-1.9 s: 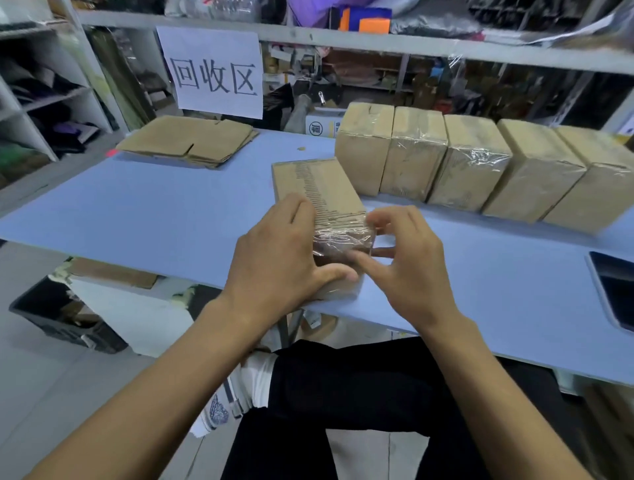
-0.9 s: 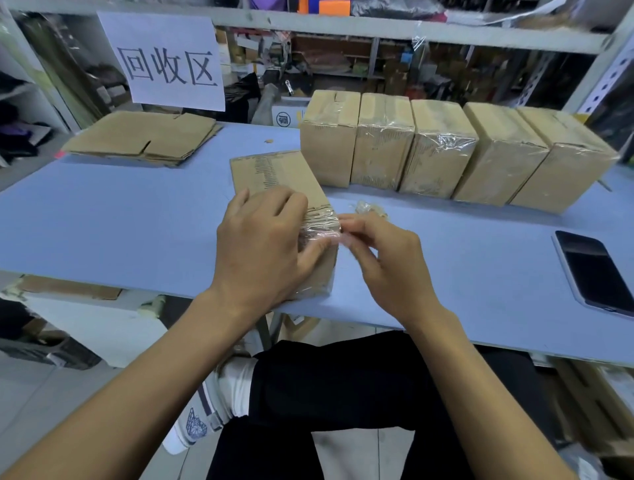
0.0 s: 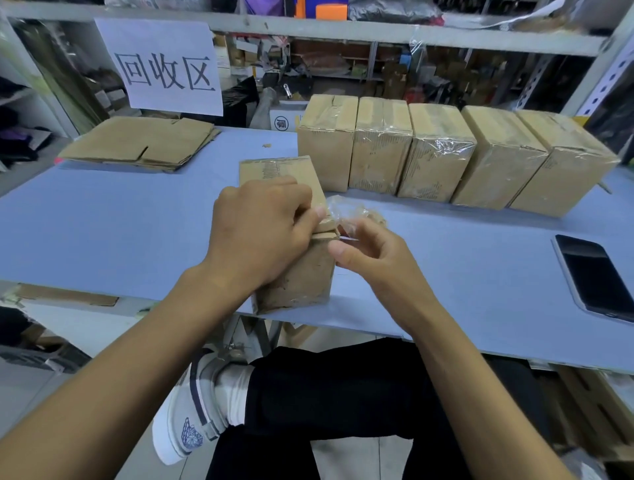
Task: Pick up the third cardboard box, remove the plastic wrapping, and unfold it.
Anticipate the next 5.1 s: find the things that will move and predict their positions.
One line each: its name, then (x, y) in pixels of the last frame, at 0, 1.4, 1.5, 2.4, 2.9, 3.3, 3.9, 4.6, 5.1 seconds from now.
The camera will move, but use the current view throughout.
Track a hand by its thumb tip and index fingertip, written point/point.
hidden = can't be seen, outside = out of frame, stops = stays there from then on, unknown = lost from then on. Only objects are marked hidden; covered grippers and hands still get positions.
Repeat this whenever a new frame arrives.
small brown cardboard box: (289, 236) (290, 235) (292, 235) (284, 235) (282, 234) (282, 236) (281, 237) (282, 230) (273, 228)
strip of clear tape: (335, 211) (301, 199) (299, 202) (278, 195) (279, 194) (277, 200) (274, 210) (239, 185) (255, 188)
left hand: (320, 205)/(298, 218) (287, 184)/(288, 178) (286, 187)/(289, 180) (275, 168)/(277, 197) (277, 168)/(274, 216) (276, 171)/(267, 218) (267, 186)/(247, 216) (228, 167)/(234, 175) (268, 238)/(253, 224)
right hand: (331, 245)/(330, 230) (318, 211)/(324, 221) (314, 216)/(321, 212) (326, 238)/(282, 215) (325, 244)/(278, 216) (327, 247)/(276, 216) (323, 249)/(285, 246) (280, 244)/(290, 234) (283, 242)/(269, 230)

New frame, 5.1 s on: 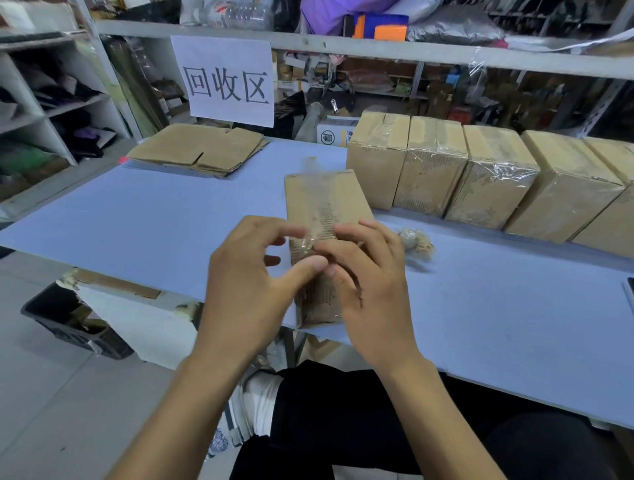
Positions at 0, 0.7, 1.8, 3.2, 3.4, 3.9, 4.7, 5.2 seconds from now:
small brown cardboard box: (325, 242) (328, 246) (327, 247) (342, 264) (335, 266) (334, 260) stops
strip of clear tape: (315, 203) (273, 212) (313, 203) (362, 212) (347, 212) (328, 216) hidden hidden
left hand: (323, 253)/(309, 238) (284, 243)/(283, 258) (253, 237)/(253, 242) (358, 206)/(375, 209) (362, 214)/(349, 225) (355, 203)/(340, 211) (341, 203)/(326, 203) (315, 179)/(295, 201)
right hand: (333, 257)/(320, 244) (334, 260)/(324, 253) (334, 258)/(327, 253) (381, 254)/(394, 230) (335, 247)/(383, 227) (320, 249)/(366, 217) (306, 261)/(345, 209) (291, 251)/(334, 205)

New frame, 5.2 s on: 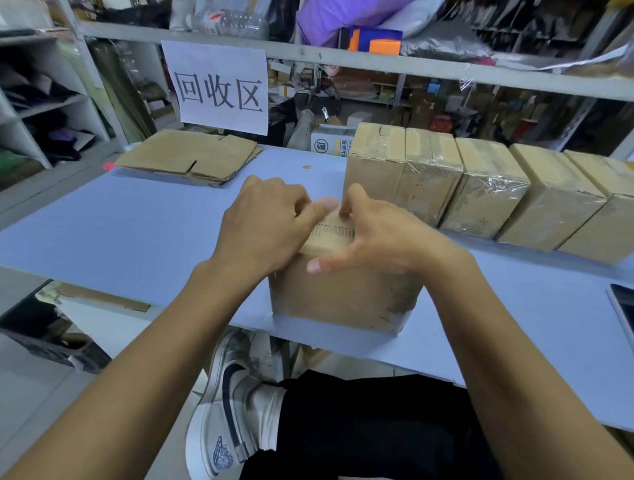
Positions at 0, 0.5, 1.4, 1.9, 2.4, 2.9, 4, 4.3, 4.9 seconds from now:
small brown cardboard box: (343, 272) (342, 271) (341, 269) (350, 260) (346, 257) (346, 258) (351, 262) (352, 262) (346, 265)
strip of clear tape: hidden hidden (275, 223) (278, 237) (281, 253) (268, 223) (260, 223) (275, 222) (251, 218)
left hand: (326, 194)/(304, 216) (300, 195)/(295, 202) (265, 220)/(271, 233) (280, 242)/(301, 244) (275, 253)/(278, 257) (269, 228)/(257, 232) (247, 222)/(269, 208) (266, 218)/(279, 202) (242, 220)/(250, 209)
right hand: (305, 267)/(342, 220) (299, 264)/(316, 214) (303, 263)/(294, 207) (310, 274)/(300, 215) (314, 273)/(301, 217) (274, 225)/(306, 231) (273, 284)/(298, 210) (289, 277)/(303, 229) (294, 276)/(295, 222)

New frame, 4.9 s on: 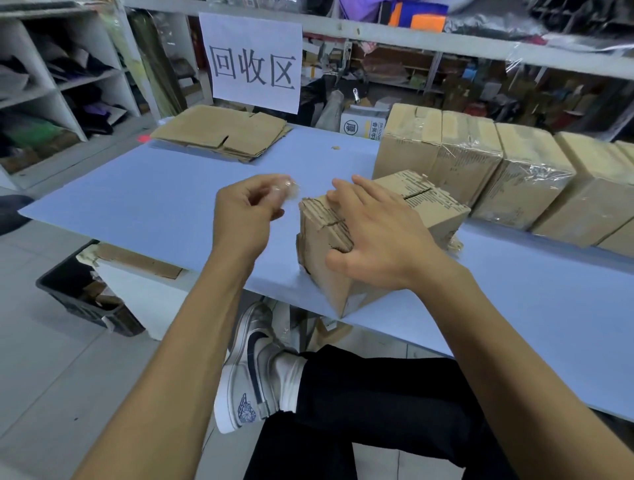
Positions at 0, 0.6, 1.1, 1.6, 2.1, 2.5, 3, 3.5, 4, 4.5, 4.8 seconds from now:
small brown cardboard box: (376, 242) (380, 230) (380, 230) (380, 230) (380, 230) (333, 237) (345, 230) (362, 276) (368, 289) (398, 298) (403, 287)
strip of clear tape: (287, 189) (447, 270) (524, 253) (440, 233) (465, 237) stops
left hand: (276, 192)/(285, 181) (436, 269)/(420, 276) (465, 291)/(468, 265) (418, 273)/(428, 260) (363, 271)/(369, 262) (349, 288)/(289, 219) (301, 280)/(290, 283) (335, 277)/(267, 227) (292, 277)/(294, 269) (379, 255)/(353, 199) (424, 258)/(423, 251)
right hand: (328, 247)/(329, 196) (451, 267)/(448, 242) (524, 250)/(545, 227) (451, 244)/(444, 226) (448, 239)/(465, 202) (389, 199)/(404, 176) (418, 257)/(424, 280) (420, 299)/(455, 253) (428, 327)/(443, 274) (469, 325)/(519, 262) (441, 315)/(473, 303)

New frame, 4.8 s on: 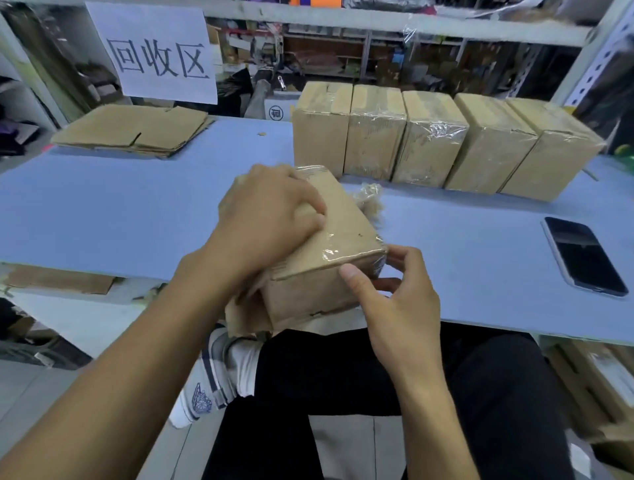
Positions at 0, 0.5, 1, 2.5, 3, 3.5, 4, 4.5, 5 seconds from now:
small brown cardboard box: (312, 247) (302, 242) (301, 240) (294, 244) (293, 244) (298, 244) (299, 237) (300, 240) (300, 235)
strip of clear tape: (355, 253) (350, 252) (348, 250) (332, 250) (320, 251) (365, 244) (395, 255) (379, 258) (376, 266)
left hand: (325, 215)/(327, 210) (321, 233)/(323, 237) (318, 233)/(317, 235) (284, 203)/(307, 208) (298, 205)/(309, 213) (331, 228)/(324, 220) (354, 260)/(357, 205) (374, 266)/(371, 224) (364, 260)/(372, 223)
right hand: (343, 265)/(372, 249) (325, 269)/(364, 259) (325, 269)/(363, 258) (325, 239)/(319, 241) (321, 231)/(322, 238) (373, 220)/(373, 235) (397, 237)/(414, 233) (376, 262)/(373, 245) (392, 263)/(374, 244)

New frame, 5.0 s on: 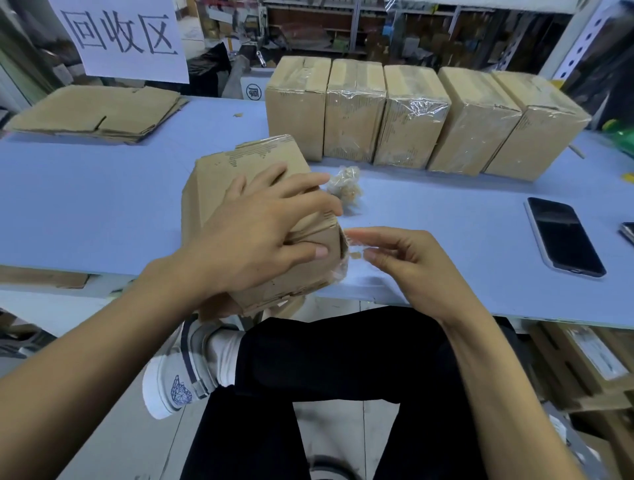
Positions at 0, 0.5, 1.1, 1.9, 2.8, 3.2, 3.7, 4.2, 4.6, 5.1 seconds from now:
small brown cardboard box: (266, 226) (245, 194) (203, 209) (200, 204) (207, 204) (208, 201) (207, 193) (207, 185) (214, 185) (228, 195)
strip of clear tape: (350, 255) (286, 181) (224, 194) (238, 194) (249, 194) (260, 193) (260, 148) (246, 132) (226, 107) (217, 118)
left hand: (332, 251)/(341, 211) (243, 198)/(251, 163) (168, 231)/(203, 200) (223, 215)/(204, 214) (232, 205)/(212, 206) (234, 203)/(214, 207) (233, 202)/(210, 208) (202, 198)/(195, 159) (196, 142)/(202, 117) (212, 113)/(204, 104)
right hand: (366, 252)/(346, 233) (287, 176)/(274, 178) (214, 218)/(214, 184) (227, 250)/(250, 180) (285, 200)/(290, 210) (240, 211)/(255, 193) (275, 141)/(279, 145) (250, 143)/(251, 113) (204, 120)/(206, 104) (196, 113)/(206, 100)

